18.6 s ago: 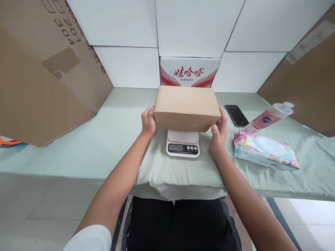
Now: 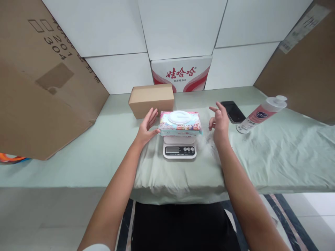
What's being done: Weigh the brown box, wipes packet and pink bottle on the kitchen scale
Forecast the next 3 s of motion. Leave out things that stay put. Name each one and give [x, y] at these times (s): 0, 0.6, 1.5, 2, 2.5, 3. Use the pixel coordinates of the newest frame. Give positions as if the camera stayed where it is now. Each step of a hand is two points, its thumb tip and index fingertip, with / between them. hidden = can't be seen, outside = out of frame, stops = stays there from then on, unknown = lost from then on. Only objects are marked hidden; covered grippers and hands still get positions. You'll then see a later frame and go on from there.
colorful wipes packet: [180, 123] [180, 123] [223, 136] [265, 151] [259, 152] [259, 152]
pink bottle with white cap: [262, 115] [262, 115] [262, 115] [262, 115] [254, 111] [177, 112]
left hand: [161, 132]/[154, 107] [164, 135]/[158, 110] [207, 152]/[197, 113] [250, 161]/[237, 121] [125, 104]/[119, 102] [128, 107]/[125, 106]

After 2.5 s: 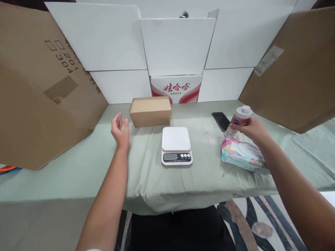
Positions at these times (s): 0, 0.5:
pink bottle with white cap: [238, 121] [174, 122]
right hand: [229, 124]/[234, 121] [167, 126]/[175, 122]

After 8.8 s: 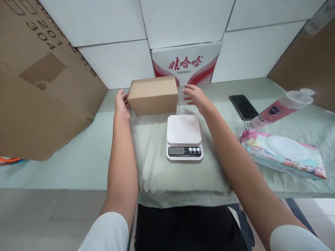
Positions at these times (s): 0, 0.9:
small brown cardboard box: [153, 96] [184, 107]
left hand: [120, 86]/[130, 94] [141, 115]/[153, 113]
right hand: [182, 89]/[183, 86] [215, 122]/[220, 96]

